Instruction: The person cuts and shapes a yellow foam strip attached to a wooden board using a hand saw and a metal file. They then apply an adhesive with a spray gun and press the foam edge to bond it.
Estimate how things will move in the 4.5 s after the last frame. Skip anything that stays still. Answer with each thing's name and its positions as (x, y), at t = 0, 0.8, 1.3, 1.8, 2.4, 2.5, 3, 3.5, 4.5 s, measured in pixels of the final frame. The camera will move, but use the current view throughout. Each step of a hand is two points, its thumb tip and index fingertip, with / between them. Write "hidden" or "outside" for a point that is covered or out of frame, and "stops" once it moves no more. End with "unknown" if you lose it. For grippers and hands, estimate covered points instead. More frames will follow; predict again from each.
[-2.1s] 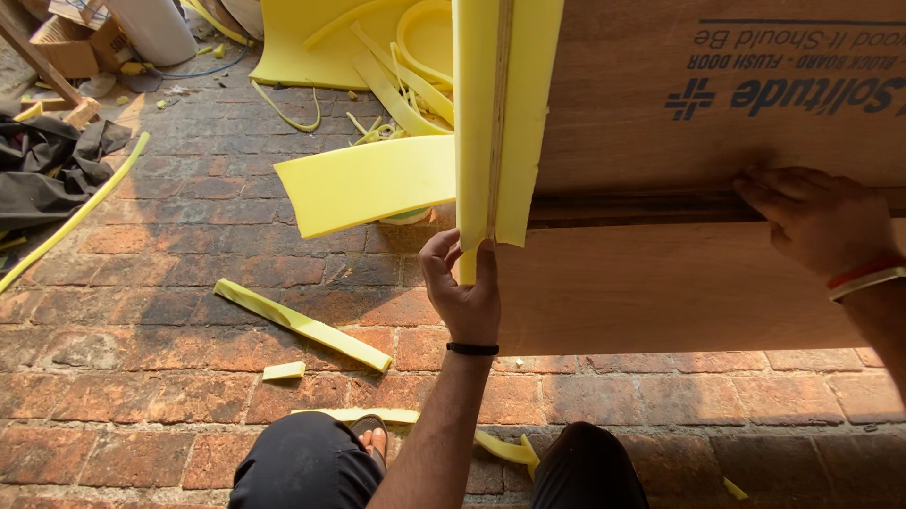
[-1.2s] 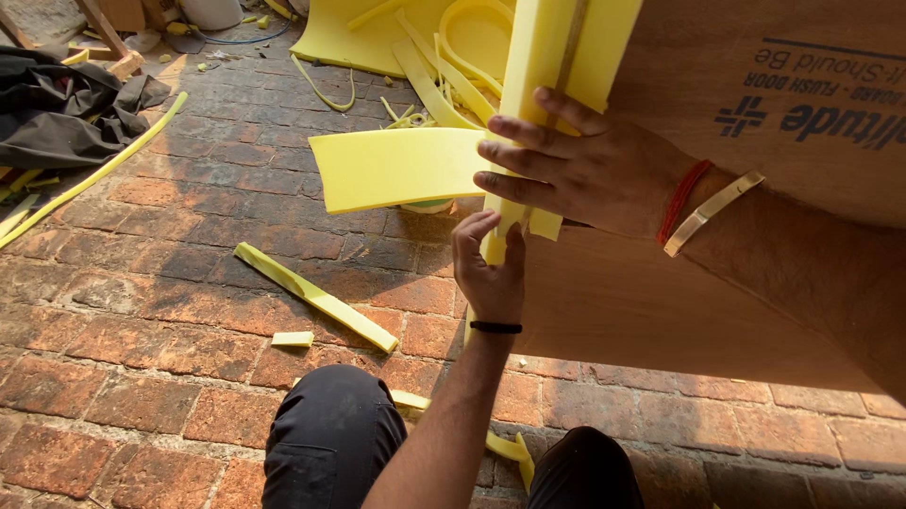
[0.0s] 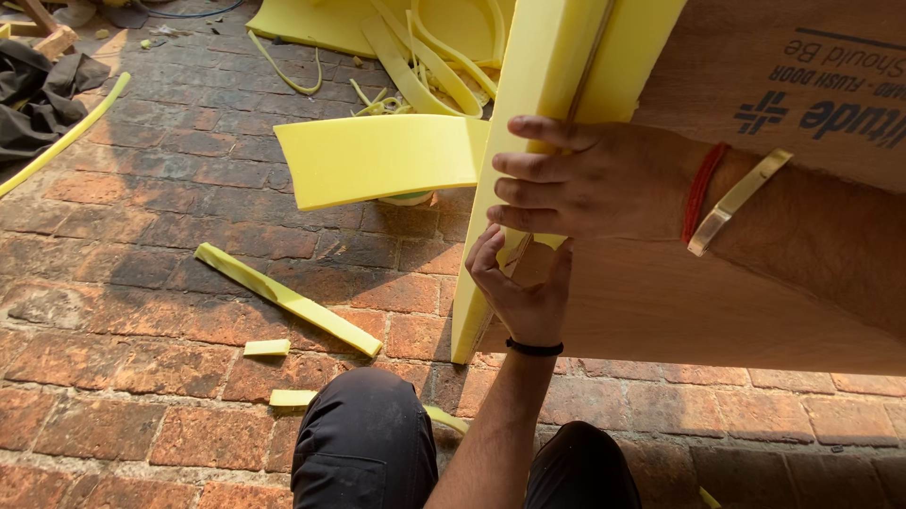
yellow foam edge padding: (559, 99) (561, 112) (563, 96) (575, 77) (567, 88) (558, 88) (530, 62) (557, 62) (585, 99)
left hand: (571, 243)/(499, 234) (558, 244)/(533, 238) (598, 262)/(508, 248) (568, 225)/(528, 212) (499, 181)/(503, 161) (494, 157)/(490, 136) (504, 155)/(579, 161) (527, 167)/(537, 164) (548, 222)/(535, 220)
right hand: (581, 192)/(516, 198) (550, 213)/(547, 222) (566, 203)/(498, 207) (562, 183)/(543, 183) (565, 222)/(596, 190) (528, 223)/(571, 189) (478, 196)/(550, 166) (499, 205)/(552, 191) (521, 264)/(559, 257)

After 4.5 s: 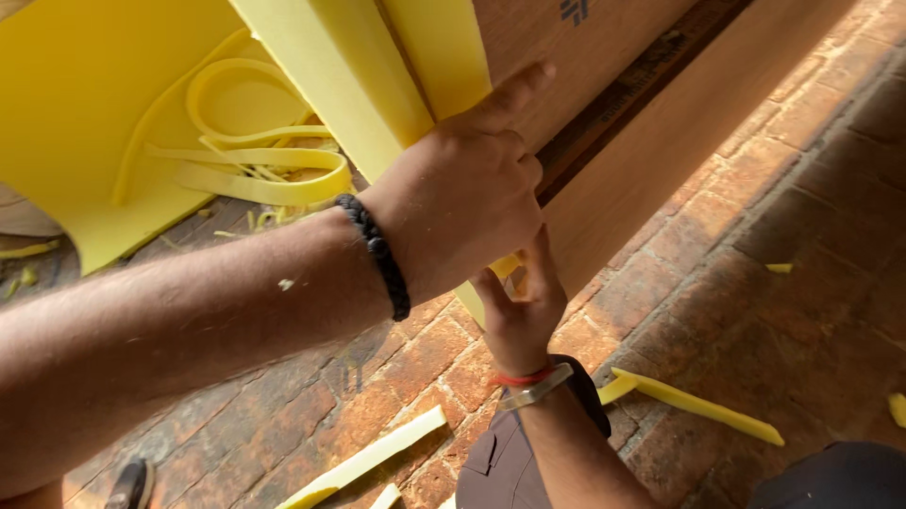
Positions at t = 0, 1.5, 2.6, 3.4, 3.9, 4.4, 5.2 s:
yellow foam edge padding: (396, 85) outside (345, 9) outside outside outside outside
left hand: (470, 207)/(458, 216) (427, 158)/(491, 92) (438, 144)/(440, 134) outside (402, 28)/(407, 7) (415, 45)/(402, 19) (403, 20)/(412, 27)
right hand: (483, 257)/(504, 222) (451, 230)/(517, 154) (464, 190)/(471, 178) (407, 149)/(461, 59) (414, 112)/(452, 45) (441, 101)/(446, 71) (439, 99)/(445, 76)

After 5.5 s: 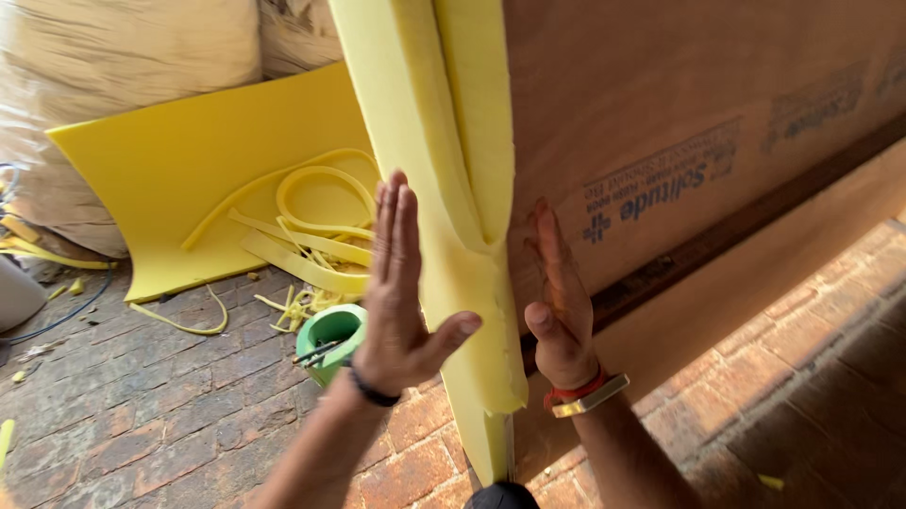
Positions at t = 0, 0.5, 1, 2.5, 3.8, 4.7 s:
yellow foam edge padding: (453, 198) (447, 169) (442, 163) (435, 186) (446, 227) (451, 215)
left hand: (481, 308)/(404, 179) (497, 280)/(407, 187) (486, 268)/(414, 181) (495, 298)/(431, 222) (485, 284)/(398, 243) (473, 314)/(413, 245)
right hand: (537, 309)/(552, 211) (536, 272)/(499, 152) (509, 288)/(492, 151) (498, 337)/(479, 208) (497, 277)/(505, 221) (494, 329)/(515, 260)

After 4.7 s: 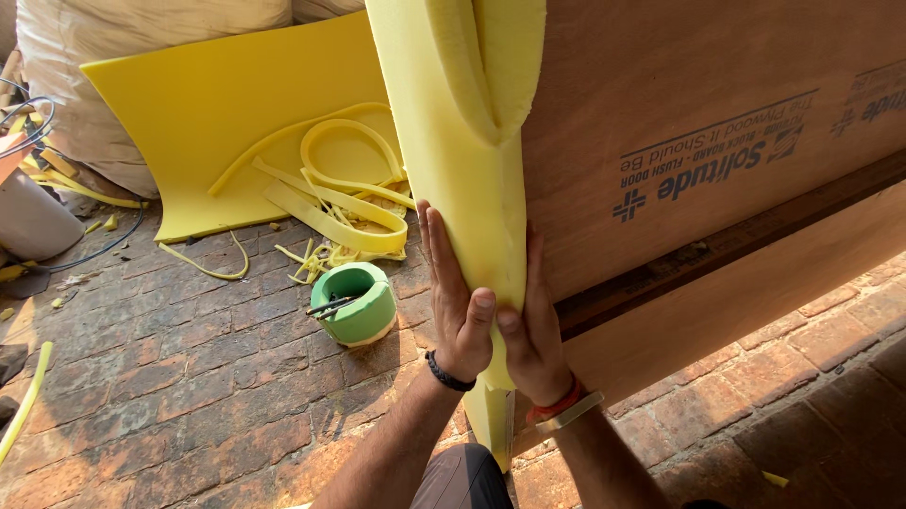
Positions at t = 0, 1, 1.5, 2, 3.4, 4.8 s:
yellow foam edge padding: (470, 177) (491, 223) (494, 201) (496, 160) (462, 74) (458, 49)
left hand: (485, 288)/(426, 207) (500, 343)/(448, 252) (502, 349)/(458, 249) (465, 341)/(468, 245) (498, 115)/outside (525, 102)/outside
right hand: (506, 306)/(538, 232) (490, 366)/(530, 339) (491, 340)/(518, 321) (487, 277)/(526, 259) (545, 98)/outside (571, 96)/outside

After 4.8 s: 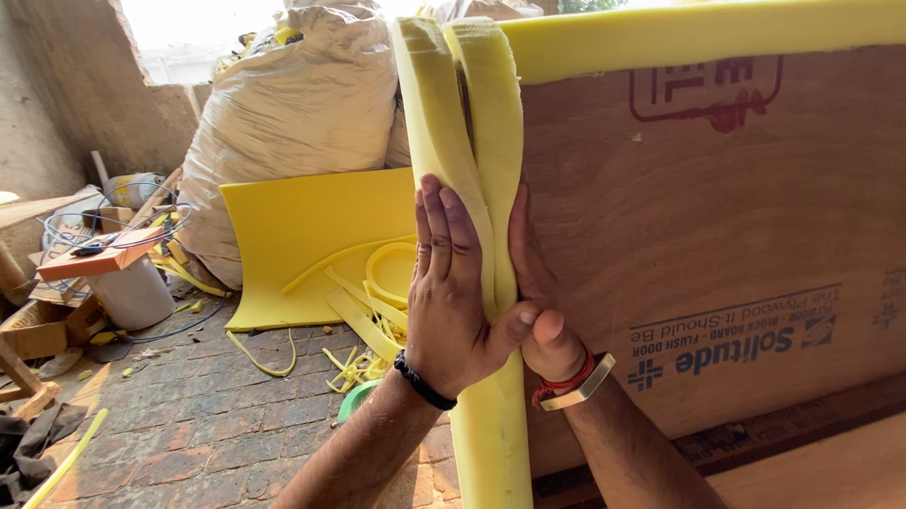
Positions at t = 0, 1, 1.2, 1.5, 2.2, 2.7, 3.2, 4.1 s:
yellow foam edge padding: (488, 262) (471, 252) (470, 249) (469, 235) (471, 254) (472, 263) (465, 237) (442, 257)
left hand: (538, 307)/(443, 193) (498, 295)/(432, 181) (490, 341)/(428, 231) (512, 333)/(442, 236) (508, 357)/(440, 254) (482, 361)/(430, 252) (475, 314)/(411, 209) (443, 245)/(391, 232)
right hand: (566, 320)/(519, 185) (498, 337)/(507, 189) (505, 366)/(513, 220) (487, 384)/(504, 233) (491, 422)/(515, 264) (512, 410)/(526, 256) (502, 356)/(504, 226) (481, 237)/(472, 230)

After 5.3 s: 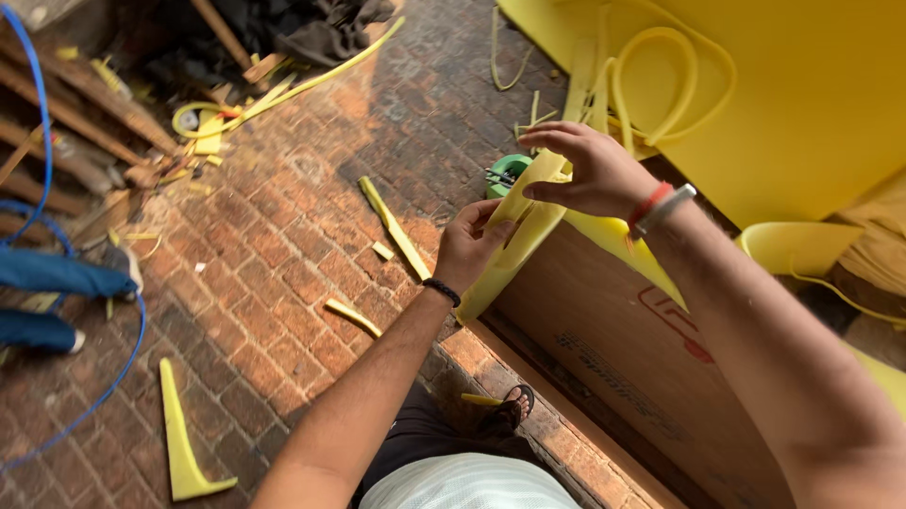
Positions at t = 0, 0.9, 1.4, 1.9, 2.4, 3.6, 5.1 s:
yellow foam edge padding: (521, 223) (522, 226) (519, 217) (519, 201) (515, 207) (515, 188) (510, 196)
left hand: (509, 222)/(506, 204) (539, 257)/(497, 204) (521, 220)/(496, 209) (510, 218)/(492, 212) (532, 238)/(488, 191) (528, 206)/(500, 178) (528, 194)/(508, 190)
right hand: (527, 195)/(521, 139) (524, 206)/(510, 202) (514, 198)/(497, 198) (540, 219)/(496, 170) (533, 217)/(497, 173) (528, 176)/(501, 164) (525, 192)/(512, 183)

